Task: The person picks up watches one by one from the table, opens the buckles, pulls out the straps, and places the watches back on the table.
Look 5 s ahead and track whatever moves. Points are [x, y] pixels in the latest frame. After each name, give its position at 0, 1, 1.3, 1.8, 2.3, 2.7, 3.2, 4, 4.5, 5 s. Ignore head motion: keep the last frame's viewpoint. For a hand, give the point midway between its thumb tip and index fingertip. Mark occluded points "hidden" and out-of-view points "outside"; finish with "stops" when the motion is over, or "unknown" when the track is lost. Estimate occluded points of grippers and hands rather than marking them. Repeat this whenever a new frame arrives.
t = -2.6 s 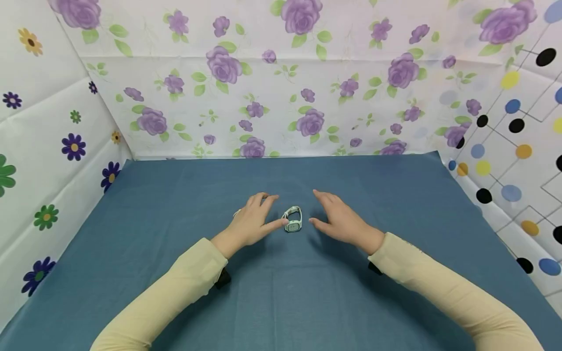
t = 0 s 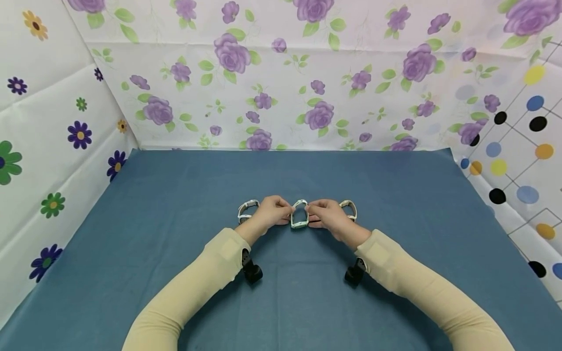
left hand: [290, 208] [296, 214] [296, 214] [294, 215] [293, 215] [292, 218] [291, 220] [290, 219] [293, 213] [291, 211]

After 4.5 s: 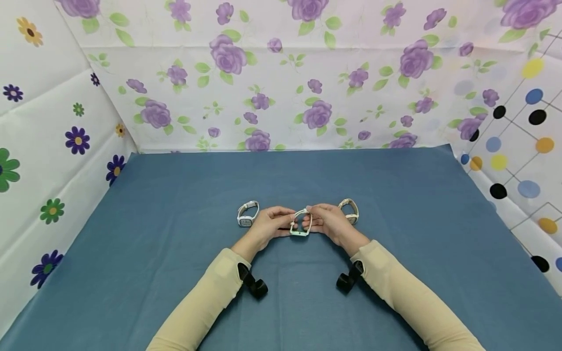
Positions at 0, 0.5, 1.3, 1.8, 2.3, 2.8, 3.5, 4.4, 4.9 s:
mint green watch: [300, 225] [300, 228] [301, 230] [301, 231] [298, 232] [297, 231] [295, 236] stops

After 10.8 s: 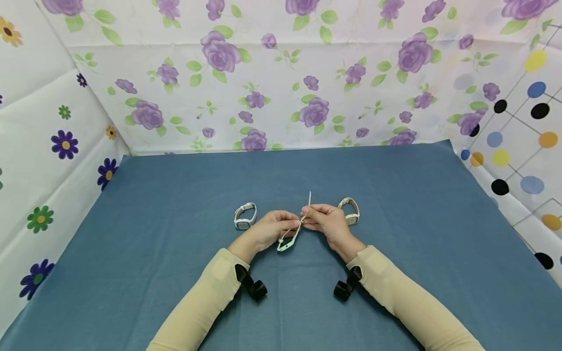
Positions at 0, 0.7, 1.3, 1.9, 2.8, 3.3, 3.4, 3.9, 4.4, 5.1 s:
mint green watch: [290, 238] [290, 239] [291, 237] [292, 234] [293, 232] [293, 231] [293, 231] [291, 229] [290, 227] [289, 224]
left hand: [297, 221] [295, 223] [291, 220] [289, 216] [287, 213] [286, 212] [286, 213] [281, 208] [279, 206] [274, 201]
right hand: [300, 208] [298, 209] [297, 210] [292, 220] stops

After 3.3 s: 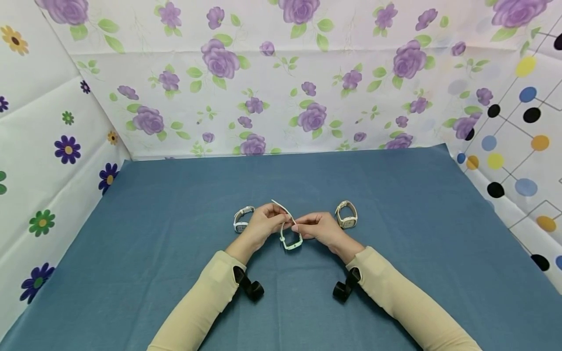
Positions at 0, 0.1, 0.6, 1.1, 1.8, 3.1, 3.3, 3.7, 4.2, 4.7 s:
mint green watch: [292, 234] [292, 234] [290, 232] [289, 230] [288, 227] [281, 224] [280, 222] [282, 218] [286, 219] [288, 219]
left hand: [284, 215] [285, 215] [279, 211] [277, 209] [273, 204] [269, 200] [269, 195] [273, 193] [277, 194] [281, 197]
right hand: [290, 224] [290, 224] [290, 225] [290, 225] [290, 223] [293, 217] [294, 215] [297, 211] stops

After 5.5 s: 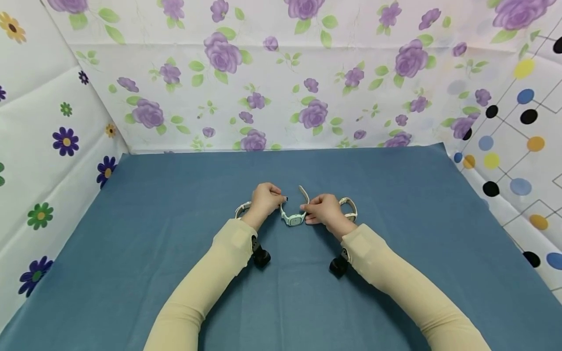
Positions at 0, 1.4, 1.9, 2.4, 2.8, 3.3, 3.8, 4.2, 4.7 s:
mint green watch: [294, 214] [312, 209] stops
white watch: [242, 209] [242, 209] [242, 209] [242, 209] [248, 216] [248, 214] [247, 208] [254, 206] [269, 206]
left hand: [281, 195] [247, 175] [235, 191] [237, 197] [241, 201] [241, 202] [241, 198] [248, 196] [263, 195]
right hand: [300, 207] [278, 188] [261, 201] [255, 206] [254, 208] [255, 206] [254, 203] [259, 201] [275, 202]

